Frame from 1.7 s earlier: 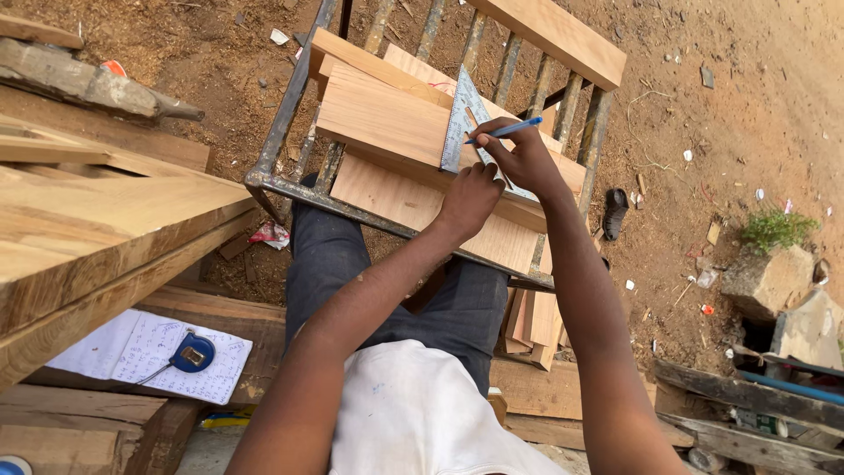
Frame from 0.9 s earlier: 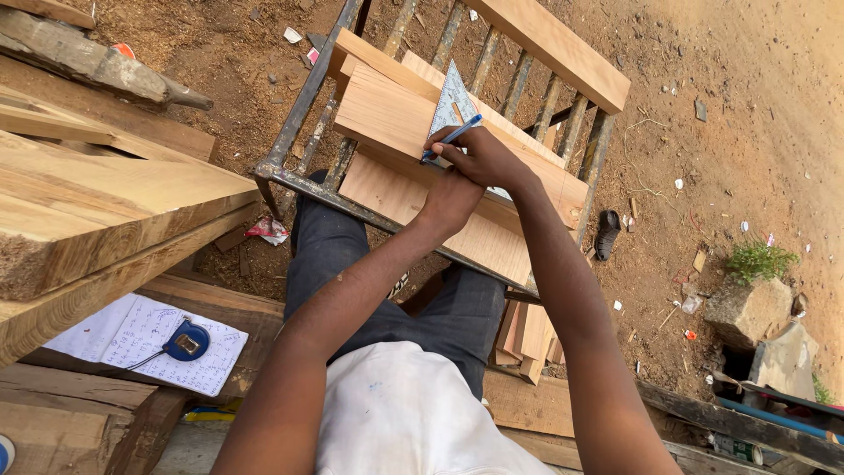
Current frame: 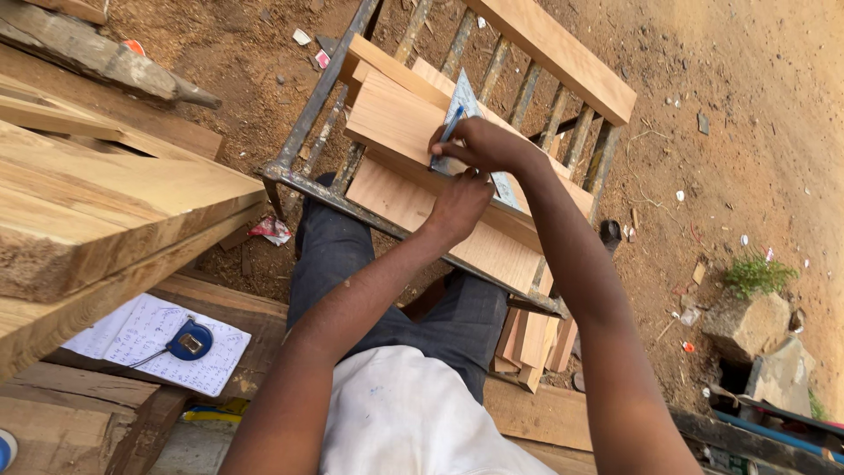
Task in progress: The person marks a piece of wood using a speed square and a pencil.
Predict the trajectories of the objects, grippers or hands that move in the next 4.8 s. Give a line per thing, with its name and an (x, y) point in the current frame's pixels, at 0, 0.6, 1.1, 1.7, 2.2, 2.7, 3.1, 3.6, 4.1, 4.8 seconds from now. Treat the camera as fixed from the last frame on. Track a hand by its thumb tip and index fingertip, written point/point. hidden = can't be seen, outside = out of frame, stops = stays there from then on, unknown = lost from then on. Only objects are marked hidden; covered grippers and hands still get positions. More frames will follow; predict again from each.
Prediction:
metal speed square: (467, 113) (464, 159) (402, 137) (328, 98) (410, 126) (475, 144) (481, 139) (480, 140) (478, 140) (470, 141)
blue pen: (448, 132) (467, 82) (459, 129) outside (603, 259) (578, 263) (579, 269) (576, 249) (549, 226) (545, 173)
wide light wooden plank: (451, 145) (451, 145) (491, 159) (596, 48) (510, 156) (499, 157) (528, 158) stops
left hand: (476, 196)/(480, 190) (471, 202)/(476, 205) (397, 191)/(404, 175) (349, 196)/(348, 180) (416, 193)/(413, 174) (429, 184)/(420, 192) (482, 180)/(500, 178) (482, 180)/(496, 178) (482, 178)/(492, 175) (470, 178)/(491, 174)
right hand: (436, 146)/(436, 145) (451, 91)/(445, 86) (440, 143)/(451, 88) outside (625, 228)/(612, 232) (584, 241)/(572, 240) (582, 248)/(573, 241) (593, 247)/(580, 216) (542, 207)/(546, 199) (527, 169)/(523, 171)

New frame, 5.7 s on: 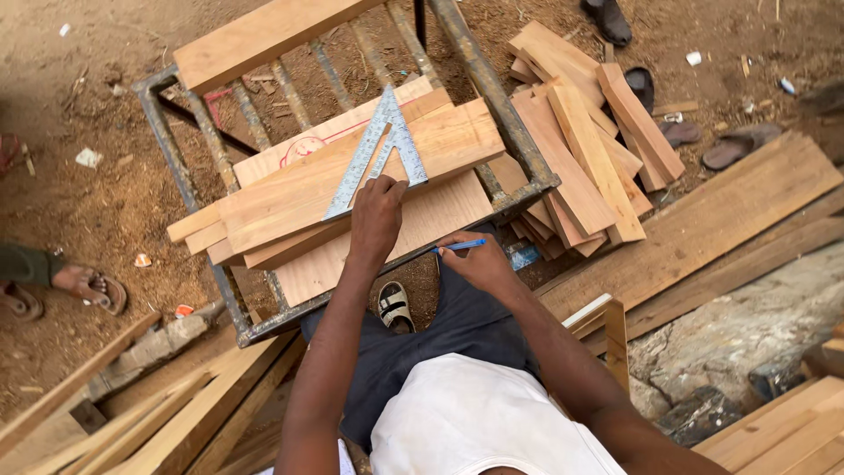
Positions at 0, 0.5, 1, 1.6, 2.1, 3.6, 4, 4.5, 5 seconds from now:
metal speed square: (380, 158) (378, 153) (377, 157) (383, 154) (349, 178) (364, 158) (353, 149) (352, 145) (375, 165)
blue pen: (459, 245) (479, 169) (423, 119) (451, 240) (421, 195) (385, 153) (330, 178) (327, 182) (309, 141)
left hand: (397, 199)/(405, 183) (393, 189)/(402, 177) (391, 193)/(401, 181) (362, 192)/(363, 179) (375, 242)/(371, 231) (390, 198)/(396, 188) (391, 202)/(392, 202) (392, 202)/(397, 194) (389, 206)/(396, 194)
right hand: (441, 253)/(441, 247) (454, 171)/(452, 165) (406, 124)/(408, 118) (426, 239)/(427, 214) (408, 200)/(409, 194) (373, 154)/(368, 160) (323, 198)/(334, 196) (322, 199)/(330, 193) (309, 169)/(317, 161)

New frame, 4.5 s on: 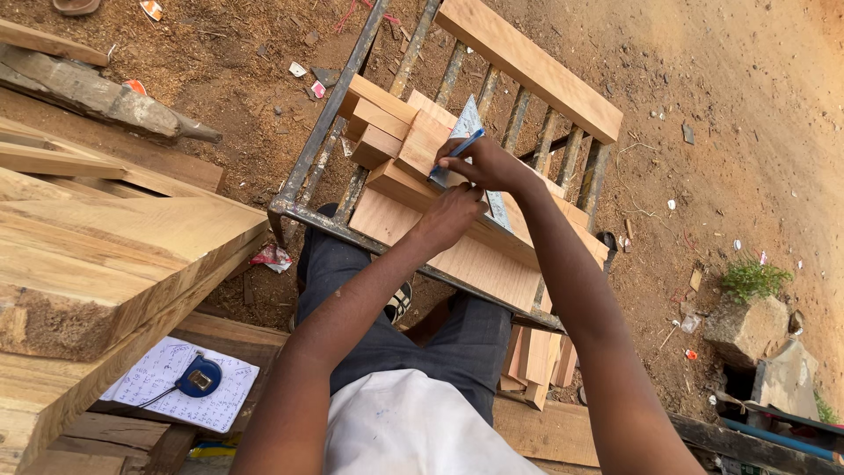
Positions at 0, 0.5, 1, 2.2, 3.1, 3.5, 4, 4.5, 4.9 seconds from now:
metal speed square: (470, 142) (468, 172) (470, 170) (313, 190) (321, 257) (323, 249) (326, 241) (308, 217) (280, 202)
blue pen: (456, 153) (470, 113) (521, 99) (542, 184) (503, 169) (498, 182) (523, 183) (482, 199) (590, 313)
wide light wooden plank: (501, 195) (501, 195) (501, 195) (511, 188) (492, 196) (492, 196) (492, 196) (472, 191) (590, 284)
left hand: (470, 212)/(478, 210) (464, 212)/(477, 209) (467, 212)/(479, 210) (314, 244)/(315, 227) (334, 306)/(338, 292) (336, 298)/(342, 285) (341, 295)/(346, 282) (312, 267)/(314, 258) (277, 254)/(274, 246)
right hand: (443, 161)/(444, 161) (450, 130)/(451, 129) (497, 103)/(491, 98) (522, 203)/(518, 172) (478, 174)/(476, 171) (471, 183)/(473, 182) (493, 180)/(491, 176) (461, 219)/(489, 166) (562, 300)/(606, 299)

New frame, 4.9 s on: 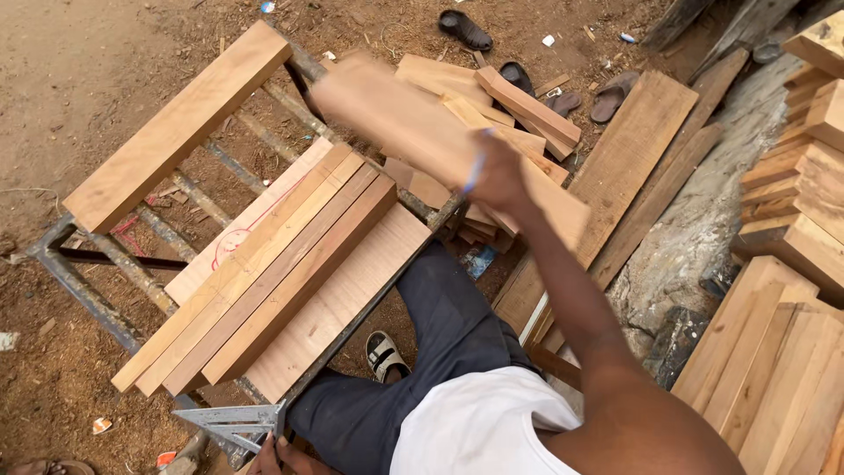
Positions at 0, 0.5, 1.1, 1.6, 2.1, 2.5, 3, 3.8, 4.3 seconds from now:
metal speed square: (240, 425) (222, 405) (260, 375) (315, 370) (340, 345) (349, 328) (481, 103) (496, 105) (486, 108)
blue pen: (477, 164) (519, 129) (717, 135) (711, 317) (443, 385) (451, 346) (554, 196) (563, 191) (557, 197)
wide light wooden plank: (446, 152) (484, 172) (444, 226) stops
reddish-brown wooden plank: (301, 280) (301, 280) (301, 280) (301, 280) (301, 280) (301, 280) (307, 272) (325, 303) (250, 246)
left hand: (284, 442)/(278, 441) (256, 426)/(246, 428) (295, 395)/(287, 394) (360, 375)/(358, 373) (390, 376)/(390, 371) (382, 377)/(371, 370) (306, 296)/(263, 278) (327, 322)/(317, 299) (251, 265)/(244, 240)
right hand: (448, 191)/(473, 135) (492, 135)/(522, 105) (707, 94)/(723, 73) (635, 323)/(632, 265) (402, 398)/(383, 343) (410, 342)/(395, 305) (523, 170)/(529, 132) (534, 164)/(544, 130) (528, 170)/(531, 135)

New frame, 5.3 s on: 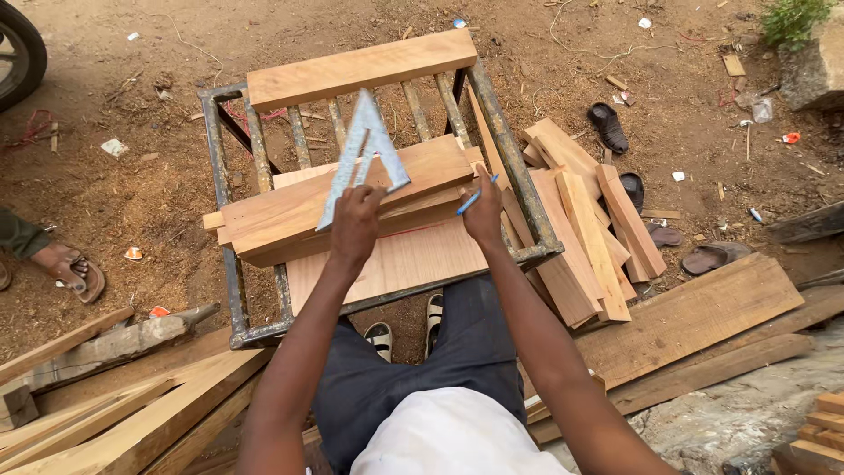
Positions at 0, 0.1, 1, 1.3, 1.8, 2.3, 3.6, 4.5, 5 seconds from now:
metal speed square: (365, 165) (374, 170) (393, 179) (392, 180) (397, 179) (398, 179) (399, 182) (402, 182) (375, 200)
blue pen: (473, 198) (471, 200) (472, 229) (473, 229) (470, 229) (471, 229) (458, 162) (483, 235) (433, 233)
left hand: (374, 203)/(383, 189) (380, 205)/(391, 192) (391, 216)/(403, 205) (391, 217)/(403, 205) (394, 214)/(407, 206) (394, 215)/(407, 202) (398, 217)/(406, 208) (402, 214)/(409, 212) (370, 224)/(370, 216)
right hand: (461, 190)/(478, 163) (460, 197)/(477, 173) (461, 220)/(476, 193) (462, 218)/(476, 194) (461, 220)/(474, 194) (462, 219)/(473, 194) (438, 169)/(437, 166) (463, 241)/(463, 237) (414, 247)/(416, 223)

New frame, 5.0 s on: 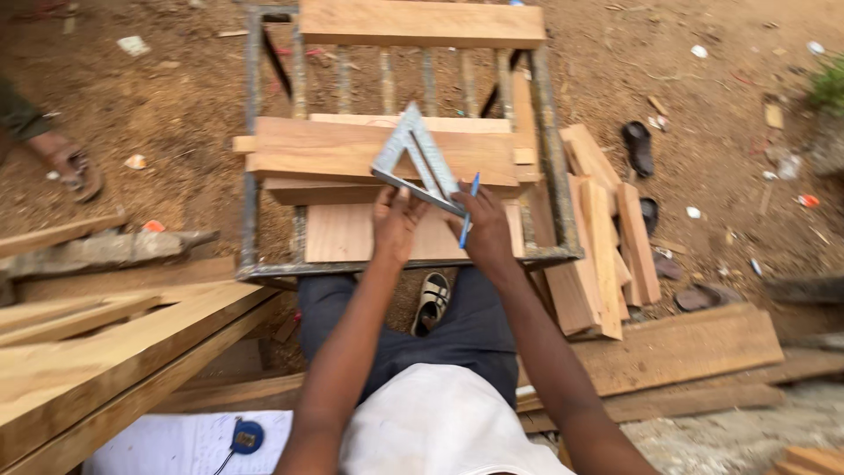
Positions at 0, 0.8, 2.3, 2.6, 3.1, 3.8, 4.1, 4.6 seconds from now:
metal speed square: (415, 165) (418, 151) (430, 147) (424, 147) (427, 156) (413, 158) (404, 157) (412, 153)
blue pen: (470, 210) (487, 185) (394, 144) (392, 149) (393, 105) (417, 113) (387, 140) (372, 151)
left hand: (405, 189)/(405, 181) (443, 193)/(446, 193) (449, 191)/(455, 178) (446, 192)/(451, 181) (443, 193)/(450, 183) (434, 194)/(439, 186) (425, 196)/(430, 189) (431, 190)/(435, 190)
right hand: (447, 220)/(455, 197) (468, 194)/(473, 181) (387, 163)/(397, 157) (390, 167)/(398, 159) (392, 131)/(395, 124) (398, 133)/(399, 130) (374, 159)/(375, 159) (362, 170)/(366, 170)

